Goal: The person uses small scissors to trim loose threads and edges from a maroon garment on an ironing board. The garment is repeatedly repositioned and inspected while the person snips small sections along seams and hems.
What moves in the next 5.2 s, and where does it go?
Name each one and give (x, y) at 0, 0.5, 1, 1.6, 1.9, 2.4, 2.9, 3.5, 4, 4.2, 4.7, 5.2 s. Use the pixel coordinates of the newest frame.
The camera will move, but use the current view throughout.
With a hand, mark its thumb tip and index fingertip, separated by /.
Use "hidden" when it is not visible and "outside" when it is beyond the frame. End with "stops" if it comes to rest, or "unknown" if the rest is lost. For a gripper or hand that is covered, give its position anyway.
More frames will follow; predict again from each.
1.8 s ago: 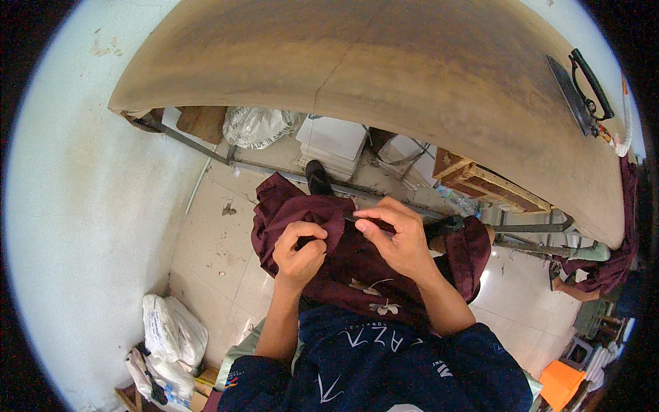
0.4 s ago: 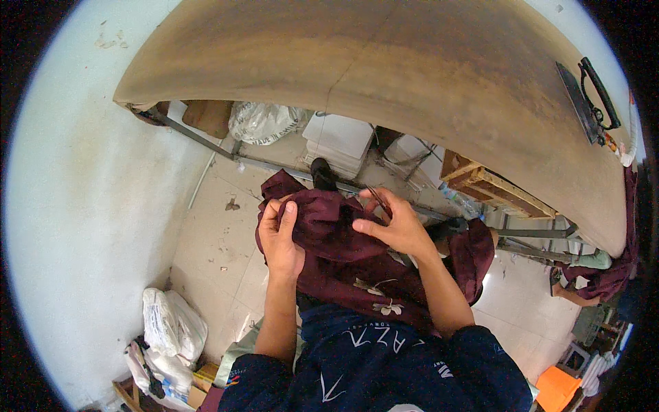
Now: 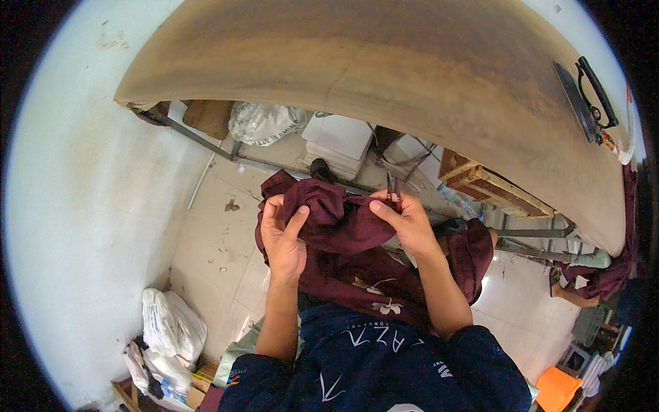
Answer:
maroon garment with white flower embroidery: (345, 260) (345, 260) (349, 262) (334, 258) (331, 266) (342, 260) (319, 229) (346, 249) (343, 269) (347, 268) (350, 266) (354, 268)
small thread snips: (393, 194) (391, 208) (393, 202) (386, 218) (369, 244) (391, 225) (334, 255) (420, 188) (374, 261) (392, 261) (382, 233) (374, 224)
left hand: (305, 208)/(290, 200) (323, 224)/(283, 196) (340, 216)/(336, 214) (226, 203)/(202, 180) (324, 221)/(317, 197) (310, 210)/(301, 204) (293, 201)/(291, 186) (315, 221)/(310, 211) (337, 217)/(332, 209) (342, 228)/(345, 220) (347, 236)/(346, 225) (346, 216)/(346, 209)
right hand: (370, 207)/(367, 202) (360, 212)/(359, 206) (363, 210)/(358, 206) (357, 228)/(356, 218) (341, 238)/(343, 227) (364, 218)/(364, 212) (325, 262)/(328, 226) (384, 185)/(386, 179) (360, 235)/(344, 227) (362, 239)/(351, 235) (365, 232)/(353, 212) (359, 222)/(362, 211)

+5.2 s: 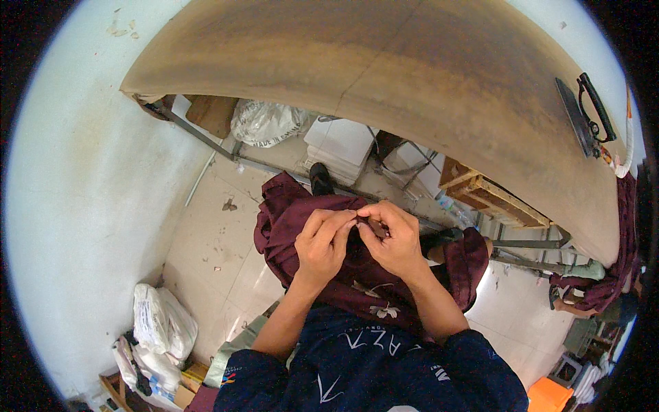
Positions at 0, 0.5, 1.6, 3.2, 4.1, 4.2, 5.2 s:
maroon garment with white flower embroidery: (355, 270) (354, 273) (348, 254) (342, 258) stops
small thread snips: (377, 228) (375, 223) (406, 165) (384, 181) (439, 189) (441, 190) (378, 194)
left hand: (349, 218)/(350, 212) (350, 207)/(351, 200) (339, 204)/(338, 190) (337, 211)/(325, 209) (315, 209)/(291, 189) (315, 211)/(291, 190) (315, 215)/(290, 206)
right hand: (361, 225)/(365, 214) (356, 214)/(359, 202) (380, 160)/(376, 170) (362, 168)/(366, 166) (408, 187)/(414, 187) (411, 186)/(416, 186) (351, 216)/(350, 186)

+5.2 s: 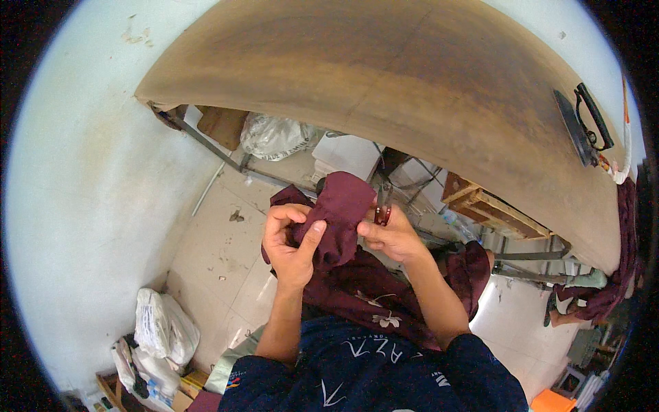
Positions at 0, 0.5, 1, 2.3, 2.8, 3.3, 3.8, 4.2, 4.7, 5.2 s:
maroon garment with white flower embroidery: (348, 266) (346, 270) (343, 268) (333, 264) (335, 268) (346, 264) (360, 244) (367, 261) (388, 237) (394, 218)
small thread snips: (383, 206) (399, 236) (398, 192) (416, 235) (425, 287) (446, 240) (395, 231) (386, 239) (433, 185) (442, 165)
left hand: (323, 224)/(300, 216) (310, 229)/(311, 220) (298, 209)/(296, 220) (185, 218)/(192, 208) (230, 216)/(214, 210) (270, 254)/(255, 240) (336, 294)/(313, 257) (330, 340)/(332, 333) (344, 333)/(354, 329) (345, 324)/(349, 319)
right hand: (357, 227)/(356, 199) (366, 224)/(365, 209) (357, 206)/(363, 195) (399, 244)/(401, 238) (412, 293)/(412, 288) (423, 244)/(420, 236) (372, 242)/(361, 237) (364, 254)/(351, 246) (414, 195)/(393, 184) (424, 172)/(404, 165)

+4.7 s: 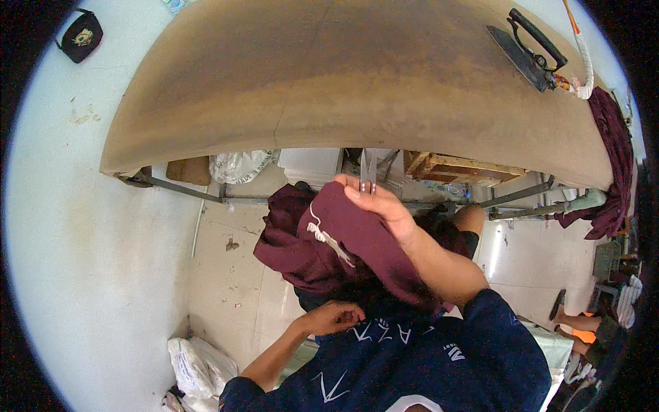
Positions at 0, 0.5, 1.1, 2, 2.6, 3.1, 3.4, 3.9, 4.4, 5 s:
maroon garment with white flower embroidery: (340, 237) (332, 222) (323, 209) (290, 216) (329, 230) (310, 241) (309, 273) (324, 258) (331, 215) (269, 162)
small thread snips: (368, 175) (365, 156) (362, 143) (364, 201) (429, 178) (304, 288) (369, 231) (380, 210) (405, 179) (476, 43)
left hand: (353, 325)/(361, 318) (351, 317)/(353, 310) (337, 317)/(341, 309) (247, 206)/(244, 179) (224, 226)/(226, 222) (289, 280)/(307, 273) (256, 325)/(271, 333) (352, 326)/(369, 309) (375, 234)/(342, 158) (86, 101)/(106, 80)
right hand: (350, 192)/(331, 186) (348, 170)/(330, 169) (345, 163)/(330, 161) (345, 249)/(327, 188) (407, 207)/(405, 200) (287, 306)/(285, 299) (354, 241)/(353, 231) (354, 228)/(357, 226) (371, 187)/(363, 155) (406, 55)/(435, 75)

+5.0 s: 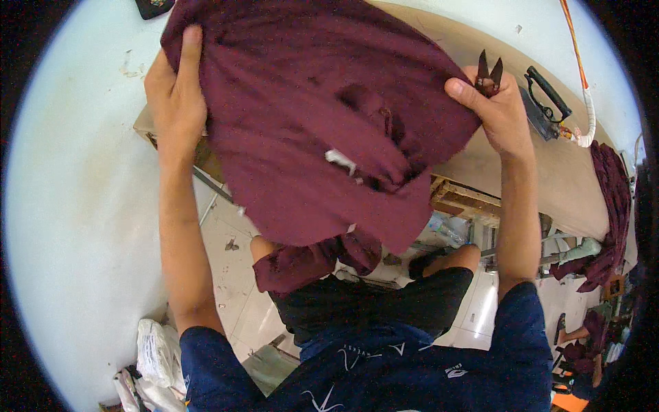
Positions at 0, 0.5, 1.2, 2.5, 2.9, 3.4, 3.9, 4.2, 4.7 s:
maroon garment with white flower embroidery: (329, 129) (345, 116) (365, 108) (418, 118) (371, 132) (360, 107) (372, 112) (382, 106) (379, 105)
small thread snips: (487, 76) (522, 13) hidden hidden (544, 19) (488, 29) (436, 192) (469, 52) (476, 212)
left hand: (201, 25)/(211, 25) (175, 112)/(172, 108) (171, 130)/(164, 129) (256, 87)/(273, 93) (326, 80)/(301, 54) outside (322, 106)/(315, 100) outside (308, 181)/(316, 160)
right hand: (440, 79)/(457, 98) (491, 9)/(489, 9) outside (570, 15)/(558, 10) (450, 58)/(457, 40) (468, 33)/(472, 37) (441, 186)/(427, 164) (446, 60)/(447, 53) (461, 194)/(469, 186)

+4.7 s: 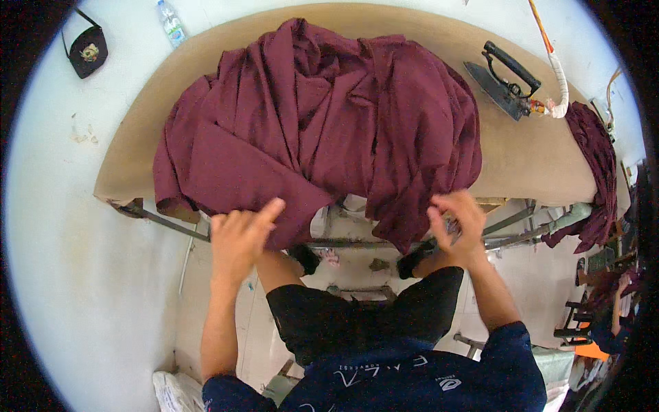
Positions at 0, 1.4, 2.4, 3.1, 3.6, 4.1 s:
maroon garment with white flower embroidery: (324, 129) (322, 149) (313, 150) (318, 145) (314, 145) (320, 144)
small thread snips: (451, 225) (405, 271) (385, 256) (389, 255) (383, 270) (396, 257)
left hand: (267, 227)/(269, 205) (335, 261)/(333, 240) (332, 252)/(329, 246) (327, 232)/(323, 240) (329, 238)/(324, 243) (340, 239)/(331, 243)
right hand: (432, 207)/(438, 199) (375, 261)/(375, 242) (352, 260)/(360, 251) (362, 262)/(373, 243) (365, 268)/(364, 253) (375, 274)/(370, 244)

